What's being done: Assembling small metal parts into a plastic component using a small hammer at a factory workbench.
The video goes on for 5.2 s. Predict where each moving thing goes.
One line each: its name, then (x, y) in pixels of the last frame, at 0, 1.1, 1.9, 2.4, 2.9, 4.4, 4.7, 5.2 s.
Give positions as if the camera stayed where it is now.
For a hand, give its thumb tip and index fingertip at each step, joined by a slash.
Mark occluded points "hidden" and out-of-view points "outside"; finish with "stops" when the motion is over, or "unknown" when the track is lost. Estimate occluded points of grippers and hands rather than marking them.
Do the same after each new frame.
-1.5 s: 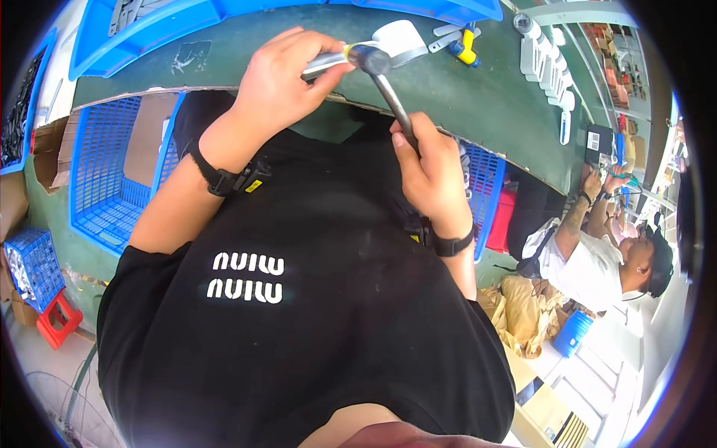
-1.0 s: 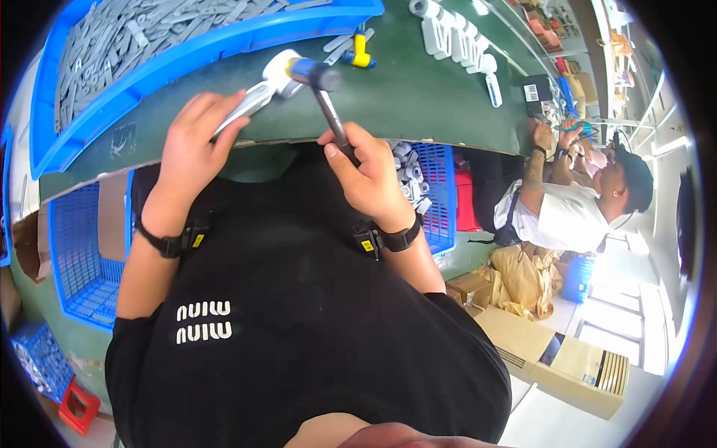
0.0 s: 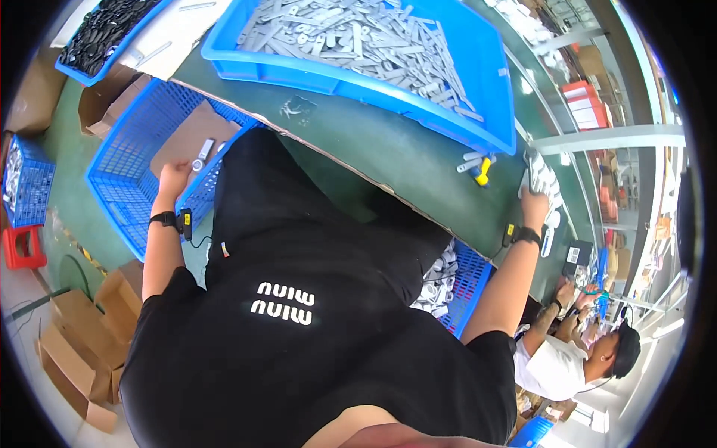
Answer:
small mallet with yellow and black head: hidden (473, 183) (493, 180) (502, 184) (482, 167) (463, 162) (467, 165) (465, 215)
white plastic handheld fan body: hidden (407, 181) (437, 181) (420, 171) (415, 173) (409, 162) (412, 163) (414, 167)
left hand: (190, 163)/(189, 163) (291, 24)/(308, 9) (444, 165)/(436, 165) (426, 173)/(439, 150) (415, 179)/(431, 157) (417, 178)/(429, 170) stops
right hand: (524, 186)/(532, 198) (443, 200)/(445, 190) (458, 192)/(450, 174) (464, 190)/(459, 182) (452, 184)/(447, 181) (441, 180)/(441, 180) (447, 185)/(445, 184) (450, 244)/(446, 247)

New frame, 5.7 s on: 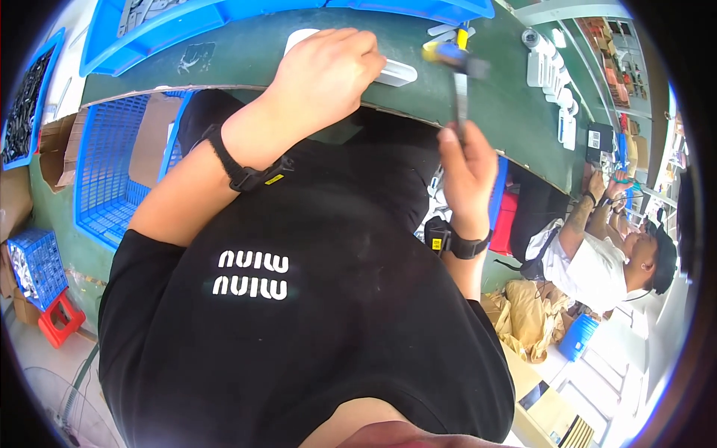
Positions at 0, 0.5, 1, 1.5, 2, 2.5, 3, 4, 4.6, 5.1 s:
small mallet with yellow and black head: (460, 92) (529, 122) (467, 103) (503, 86) (408, 79) (421, 83) (443, 75) (480, 85) (468, 90) (470, 90)
white plastic handheld fan body: (356, 62) (352, 62) (365, 40) (372, 52) (366, 52) (368, 54) (372, 55) (303, 38) (318, 41) (318, 41)
gray handle cover strip: (392, 67) (391, 69) (354, 45) (352, 49) (351, 48) (342, 51) (341, 53) hidden hidden hidden
left hand: (363, 67)/(367, 63) (363, 70)/(378, 57) (331, 60)/(360, 40) (338, 63)/(343, 50) (334, 61)/(339, 47) (340, 62)/(339, 33) (337, 64)/(337, 29) (380, 60)/(375, 47) outside outside
right hand: (442, 132)/(441, 141) (484, 134)/(475, 136) (439, 130)/(432, 134) (441, 108)/(437, 112) (414, 115)/(419, 119) (401, 122)/(411, 125) (414, 111)/(421, 119) (450, 101)/(444, 104) (438, 104)/(435, 107) (441, 105)/(437, 108)

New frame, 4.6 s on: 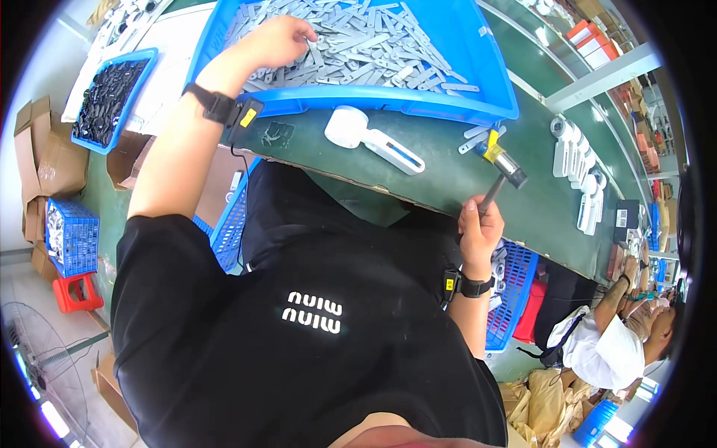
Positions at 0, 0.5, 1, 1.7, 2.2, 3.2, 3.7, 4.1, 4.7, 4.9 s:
small mallet with yellow and black head: (495, 188) (497, 188) (493, 175) (432, 141) (432, 137) (468, 134) (439, 124) (433, 122) stops
gray handle cover strip: hidden hidden hidden hidden hidden (414, 144) (397, 155) stops
left hand: (301, 43)/(312, 38) (294, 61)/(284, 56) (268, 60)/(269, 63) (279, 68)/(282, 57) (294, 67)/(293, 64) (391, 154)/(400, 107) (387, 161)/(391, 121) (387, 164)/(378, 147) stops
right hand: (468, 201)/(466, 203) (470, 202)/(468, 204) (466, 189)/(464, 191) (416, 172)/(420, 160) (421, 173)/(418, 157) (438, 158)/(434, 160) (421, 157)/(422, 162) (418, 158)/(421, 162) (417, 158)/(420, 154) (417, 159)/(419, 156)

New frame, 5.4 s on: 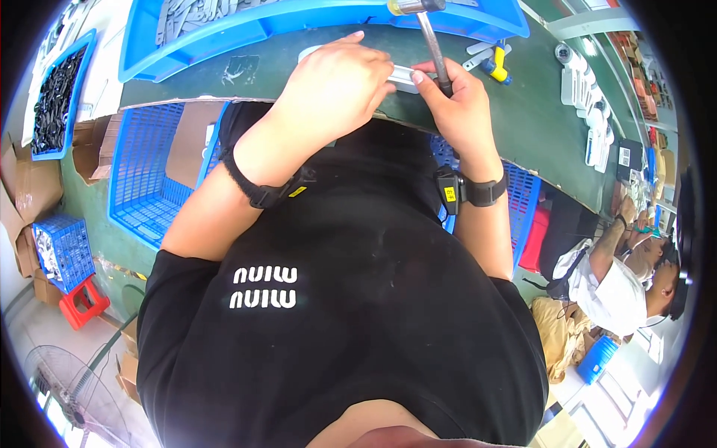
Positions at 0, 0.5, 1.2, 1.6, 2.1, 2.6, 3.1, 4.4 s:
small mallet with yellow and black head: (431, 40) (528, 89) (465, 107) (492, 109) (552, 138) (502, 113) (475, 114) (437, 83)
white plastic handheld fan body: (370, 69) (370, 71) (369, 71) (370, 72) (369, 73) (366, 75) (394, 66) (389, 64)
gray handle cover strip: (400, 74) (404, 75) (403, 75) (404, 75) (404, 76) (402, 80) (382, 64) (372, 63)
left hand: (386, 84)/(385, 70) (378, 81)/(377, 73) (385, 80)/(377, 73) (386, 81)/(378, 71) (386, 81)/(377, 70) (375, 85)/(384, 67) (376, 93)/(381, 78) (363, 75)/(362, 63)
right hand: (415, 74)/(417, 74) (491, 115)/(481, 94) (465, 145)/(472, 153) (455, 146)/(458, 151) (501, 138)/(497, 133) (467, 146)/(463, 146) (451, 147)/(449, 151) (440, 122)/(446, 117)

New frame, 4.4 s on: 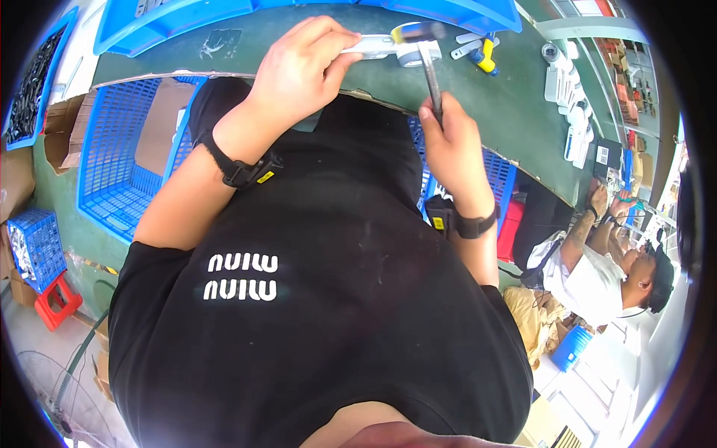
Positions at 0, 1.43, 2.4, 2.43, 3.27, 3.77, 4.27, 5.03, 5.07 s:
small mallet with yellow and black head: (429, 69) (412, 66) (454, 77) (421, 80) (446, 74) (435, 73) (397, 66) (461, 80) (485, 87)
gray handle cover strip: (365, 44) (350, 46) (362, 48) (361, 47) (355, 49) (355, 51) (354, 51) (361, 54) (361, 53)
left hand: (355, 54)/(355, 43) (359, 56)/(354, 24) (366, 59)/(366, 42) (361, 58)/(362, 42) (361, 59)/(342, 7) (364, 62)/(338, 0) (360, 61)/(333, 2) (363, 66)/(354, 47) (364, 66)/(355, 47)
right hand: (430, 108)/(435, 104) (420, 105)/(425, 103) (426, 114)/(429, 108) (423, 118)/(425, 113) (424, 117)/(424, 112) (400, 102)/(403, 96) (395, 109)/(404, 104) (434, 120)/(433, 121) (441, 120)/(440, 119)

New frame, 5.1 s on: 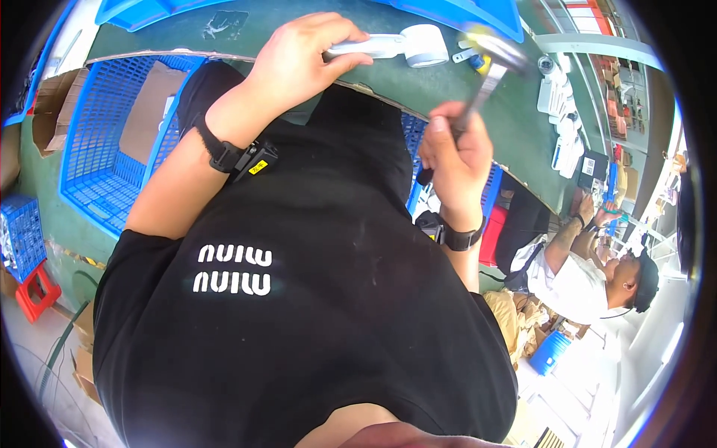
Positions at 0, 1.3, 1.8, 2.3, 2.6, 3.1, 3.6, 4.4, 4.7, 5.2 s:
small mallet with yellow and black head: (484, 87) (546, 93) (604, 168) (487, 76) (456, 69) (425, 55) (442, 57) (465, 67) (474, 65) (473, 57)
white plastic handheld fan body: hidden hidden (552, 122) (376, 67) (358, 67) (359, 63) (365, 62) (379, 58) (375, 57) (369, 60)
gray handle cover strip: hidden hidden hidden hidden hidden hidden hidden (414, 72) (407, 67) (399, 66)
left hand: (365, 58)/(357, 39) (144, 172)/(141, 175) (152, 167)/(154, 167) (113, 129)/(113, 142) unknown
right hand: (438, 117)/(438, 116) (542, 113)/(549, 102) (575, 148)/(584, 144) (430, 93)/(438, 82) (418, 93)/(418, 76) (406, 92)/(413, 69) (415, 89)/(419, 69) (421, 78)/(416, 68) (421, 73)/(418, 70) (430, 74)/(426, 76)

